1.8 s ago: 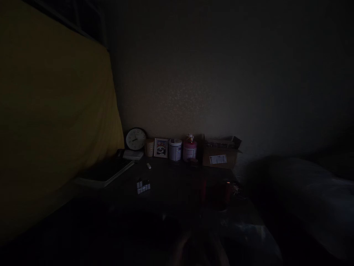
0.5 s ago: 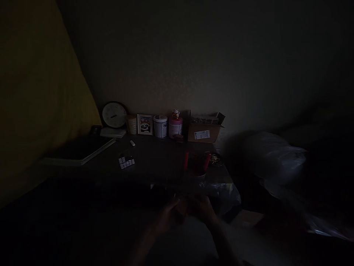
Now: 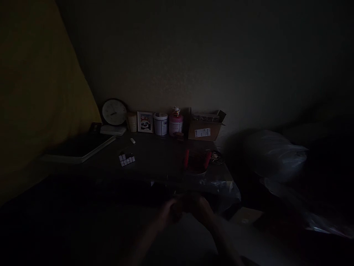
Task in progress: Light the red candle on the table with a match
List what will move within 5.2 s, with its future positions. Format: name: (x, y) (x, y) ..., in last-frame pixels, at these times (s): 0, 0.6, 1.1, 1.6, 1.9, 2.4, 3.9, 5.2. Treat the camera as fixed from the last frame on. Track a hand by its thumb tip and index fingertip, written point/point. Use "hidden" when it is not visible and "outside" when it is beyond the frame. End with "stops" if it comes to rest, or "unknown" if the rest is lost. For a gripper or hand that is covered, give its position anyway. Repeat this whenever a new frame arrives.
small matchbox: (177, 209) (177, 211) (176, 202) (173, 202) (172, 201) (174, 200) (177, 200) (176, 193)
left hand: (178, 198)/(178, 205) (179, 198)/(183, 200) (175, 195)/(179, 188) (173, 192)/(177, 186) (173, 191)/(176, 186) (173, 191)/(175, 187) (175, 202)/(177, 197) (177, 186)/(178, 181)
right hand: (186, 201)/(182, 204) (187, 202)/(185, 206) (191, 192)/(188, 194) (192, 191)/(190, 194) (191, 191)/(189, 193) (190, 193)/(187, 194) (189, 193)/(183, 192) (191, 188)/(188, 185)

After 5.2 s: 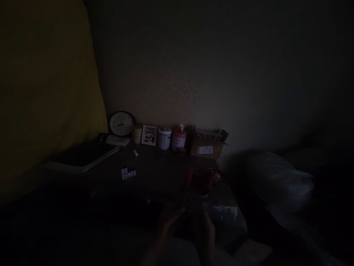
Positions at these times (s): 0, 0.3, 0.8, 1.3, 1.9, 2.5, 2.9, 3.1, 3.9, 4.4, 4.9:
small matchbox: (178, 217) (178, 218) (177, 217) (175, 213) (174, 208) (172, 210) stops
wooden match: hidden hidden hidden hidden (202, 202) (203, 201) (202, 202) (202, 202) (202, 202) (200, 191) (198, 176)
right hand: (195, 213)/(191, 209) (195, 213)/(189, 211) (195, 215)/(189, 210) (195, 215)/(191, 207) (209, 202)/(206, 203) (208, 204)/(206, 204) (205, 205)/(205, 205) (205, 206)/(204, 205) (206, 205)/(204, 205) (204, 197)/(204, 197) (203, 180)/(203, 181)

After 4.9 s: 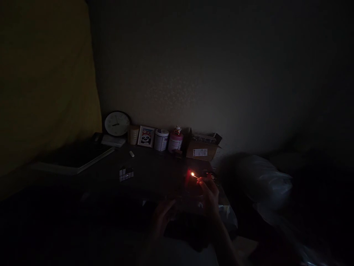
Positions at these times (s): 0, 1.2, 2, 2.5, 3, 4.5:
small matchbox: (170, 208) (169, 208) (171, 208) (170, 207) (171, 208) (176, 212)
wooden match: (196, 177) (193, 171) (194, 170) (241, 172) hidden hidden
right hand: (201, 180)/(200, 181) (197, 173)/(196, 173) (198, 173)/(197, 173) (233, 175)/(228, 176) (237, 187)/(235, 187) (192, 207)/(189, 210)

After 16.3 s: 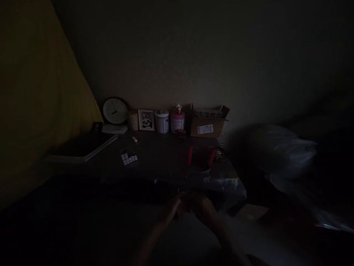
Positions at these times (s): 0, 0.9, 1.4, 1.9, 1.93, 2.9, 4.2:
small matchbox: (181, 207) (182, 208) (183, 210) (179, 203) (179, 202) (178, 198) (181, 192)
wooden match: hidden hidden hidden (193, 190) (193, 189) (184, 189) (186, 194)
left hand: (183, 193)/(186, 194) (184, 197)/(189, 202) (183, 198)/(189, 199) (178, 193)/(183, 190) (178, 192)/(182, 189) (175, 188)/(177, 180) (178, 187)/(180, 184)
right hand: (190, 200)/(188, 208) (191, 201)/(186, 205) (191, 203)/(187, 209) (193, 193)/(191, 192) (194, 193)/(191, 191) (182, 205)/(179, 203) (187, 197)/(187, 198)

